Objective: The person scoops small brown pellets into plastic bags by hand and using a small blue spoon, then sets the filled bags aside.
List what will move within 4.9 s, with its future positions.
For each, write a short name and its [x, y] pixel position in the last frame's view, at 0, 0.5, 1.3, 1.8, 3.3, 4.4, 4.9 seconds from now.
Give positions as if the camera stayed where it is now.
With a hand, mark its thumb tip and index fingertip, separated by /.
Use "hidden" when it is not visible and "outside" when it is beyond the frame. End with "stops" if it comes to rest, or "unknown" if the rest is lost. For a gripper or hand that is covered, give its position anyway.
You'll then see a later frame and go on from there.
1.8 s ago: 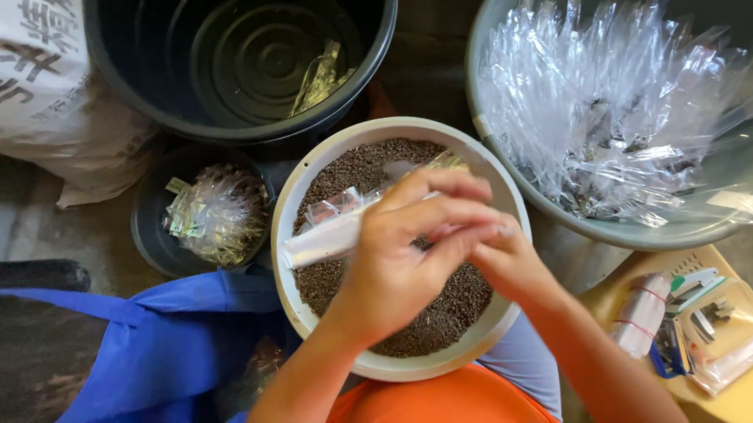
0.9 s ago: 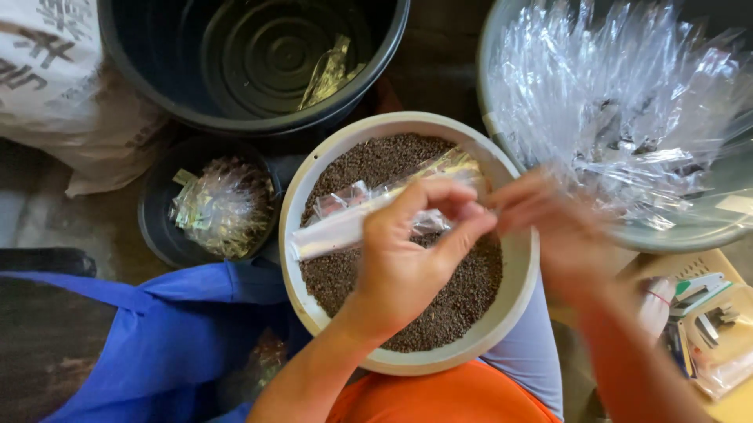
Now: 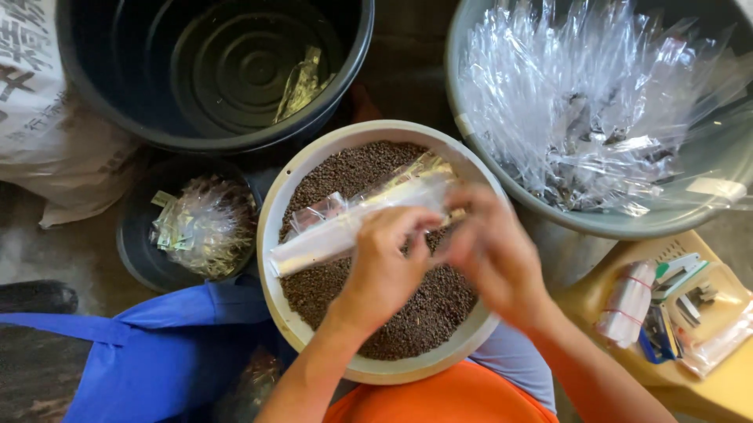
small blue spoon: hidden hidden hidden [499, 224] [415, 251] hidden hidden
clear plastic bag: [445, 229] [459, 231] [582, 168] hidden hidden hidden hidden
clear plastic bag: hidden hidden hidden [426, 217] [394, 251] [447, 232] [425, 211]
left hand: [426, 231]/[445, 224] [455, 252]/[458, 230] [439, 177]/[456, 193] [453, 210]/[451, 210] [451, 247]/[427, 222] [452, 245]/[446, 223] [418, 186]/[419, 188]
right hand: [476, 247]/[467, 236] [457, 227]/[461, 219] [568, 174]/[570, 182] [510, 197]/[488, 193] [419, 267]/[407, 227] [451, 226]/[454, 220] [445, 253]/[445, 248]

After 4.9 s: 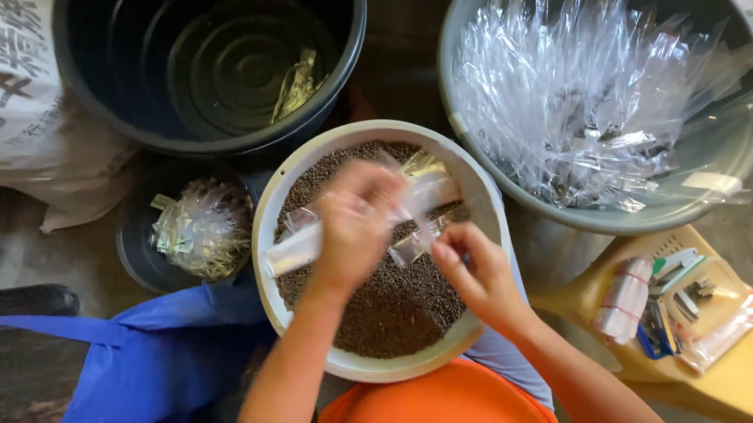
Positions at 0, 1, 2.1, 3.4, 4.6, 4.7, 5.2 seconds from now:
small blue spoon: hidden [552, 192] [423, 237] [399, 230] [465, 254] [470, 256] [536, 206]
clear plastic bag: hidden [375, 266] [372, 244] [378, 225] [429, 239] [426, 263] [415, 172]
left hand: [406, 186]/[407, 189] [422, 241]/[437, 234] [407, 226]/[420, 209] [433, 217]/[413, 204] [432, 251]/[426, 241] [428, 248]/[424, 242] [349, 116]/[361, 125]
right hand: [437, 252]/[437, 248] [552, 174]/[524, 193] [411, 247]/[389, 219] [472, 252]/[451, 226] [459, 243]/[456, 261] [441, 268]/[445, 284] [480, 241]/[476, 238]

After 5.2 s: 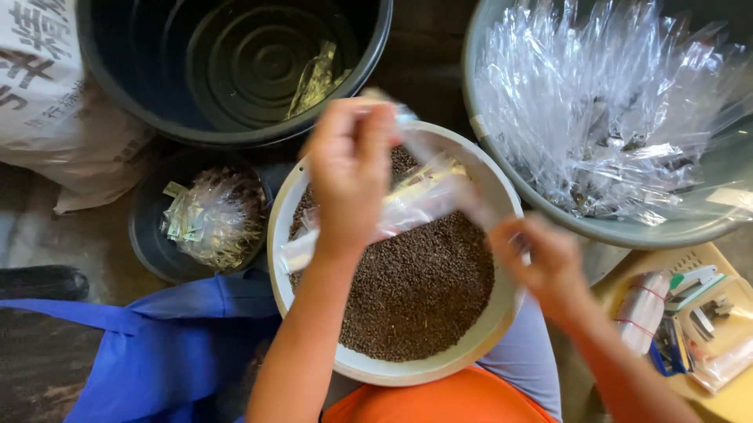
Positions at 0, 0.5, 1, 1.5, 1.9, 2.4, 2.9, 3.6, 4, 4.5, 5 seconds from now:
small blue spoon: [561, 212] [613, 176] [447, 238] [447, 222] [493, 237] [453, 244] [476, 248] [507, 254] [472, 281] [626, 186] hidden
clear plastic bag: [441, 170] [600, 157] hidden hidden hidden hidden hidden hidden hidden hidden hidden
clear plastic bag: hidden hidden [420, 219] [380, 289] [449, 311] [432, 238] [426, 260] [451, 272] [411, 222] [612, 171] hidden
left hand: [383, 110]/[393, 120] [438, 175]/[451, 168] [440, 205]/[450, 188] [441, 300]/[362, 274] [484, 292]/[457, 263] [505, 261]/[484, 209] [424, 208]/[429, 189] [455, 246]/[454, 238] [364, 159]/[371, 177] [466, 207]/[474, 213] [476, 231]/[485, 224]
right hand: [499, 244]/[495, 241] [606, 168]/[584, 166] [445, 225]/[429, 193] [445, 236]/[444, 246] [499, 212]/[488, 235] [471, 264]/[449, 235] [457, 298]/[429, 304] [475, 269]/[474, 288] [449, 274]/[446, 273] [615, 188]/[623, 181] [437, 248]/[421, 245]

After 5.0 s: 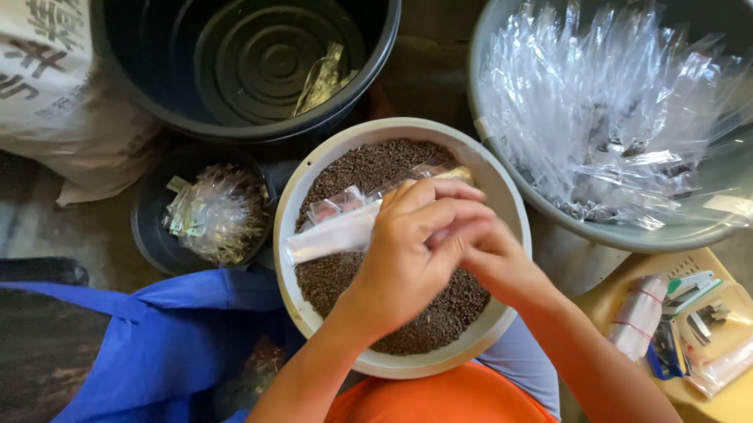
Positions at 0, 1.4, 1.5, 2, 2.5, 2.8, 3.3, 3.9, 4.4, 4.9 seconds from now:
small blue spoon: hidden hidden hidden hidden [518, 241] [520, 233] [573, 214] [622, 197] [608, 186] [593, 174]
clear plastic bag: [447, 235] [476, 244] [513, 217] [477, 208] [472, 240] [459, 236] [436, 229] [540, 176] [523, 160] hidden
stack of empty plastic bags: [362, 223] [362, 223] [362, 223] [362, 223] [362, 223] [362, 223] [362, 223] [362, 223] [390, 200] [378, 218]
left hand: [483, 222]/[492, 215] [497, 267]/[486, 242] [471, 245]/[468, 261] [475, 233]/[485, 245] [465, 240]/[462, 233] [447, 242]/[456, 242] [421, 192]/[427, 204] [447, 204]/[461, 177] [398, 244]/[405, 225] [460, 237]/[471, 237]
right hand: [442, 243]/[425, 240] [519, 224]/[512, 229] [584, 177]/[583, 197] [480, 210]/[468, 217] [499, 249]/[490, 274] [486, 237]/[479, 238] [448, 248]/[445, 252] [597, 189]/[602, 192] [524, 179]/[527, 172] [576, 165]/[572, 158]

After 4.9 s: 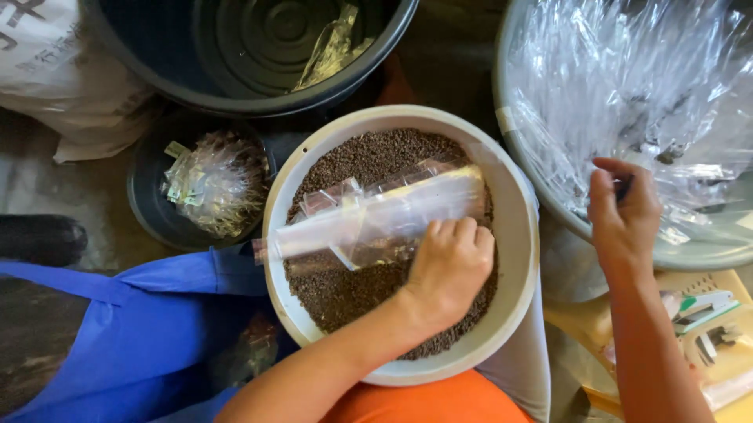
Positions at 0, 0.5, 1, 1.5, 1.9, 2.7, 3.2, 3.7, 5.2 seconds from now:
small blue spoon: [622, 186] [584, 239] [436, 270] [455, 245] [468, 228] hidden hidden [529, 223] [460, 225]
clear plastic bag: [406, 244] [445, 224] [415, 237] [417, 291] [391, 301] [489, 261] [467, 232] [484, 238] hidden
left hand: [465, 242]/[476, 244] [459, 228]/[463, 231] [421, 222]/[429, 219] [448, 342]/[443, 344] [450, 315]/[420, 309] [510, 293]/[500, 238] [444, 246]/[473, 236] [478, 256]/[477, 240] [449, 406]/[387, 393]
right hand: [605, 173]/[601, 165] [612, 217]/[567, 226] [440, 258]/[429, 218] [437, 287]/[424, 274] [463, 221]/[455, 240] [489, 255]/[489, 264] [453, 269]/[446, 262] [500, 228]/[493, 229] [453, 238]/[443, 237]

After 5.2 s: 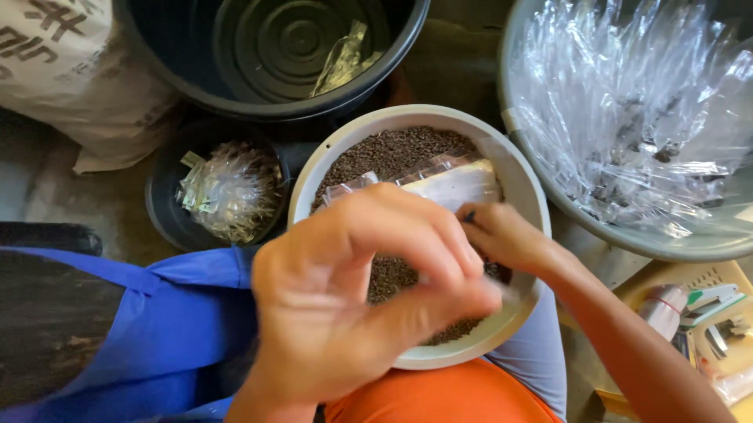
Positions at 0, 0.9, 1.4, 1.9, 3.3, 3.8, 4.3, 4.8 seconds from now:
small blue spoon: [469, 217] hidden hidden [494, 229] [521, 224] [459, 221] [575, 197] hidden
clear plastic bag: [488, 290] [462, 226] [452, 252] [466, 227] hidden hidden hidden hidden
clear plastic bag: hidden hidden hidden hidden [452, 217] [423, 258] [487, 234] [521, 215]
left hand: [494, 297]/[445, 279] [535, 227]/[519, 200] [455, 192]/[461, 174] [469, 207]/[474, 201] [490, 206]/[488, 204] [467, 274]/[392, 243] [497, 252]/[479, 221] [499, 246]/[499, 258]
right hand: [464, 229]/[453, 229] [478, 241]/[469, 204] [493, 288]/[456, 289] [474, 232]/[468, 231] [532, 197]/[506, 195] [443, 233]/[446, 246] [594, 191]/[559, 195] [546, 201]/[545, 200]

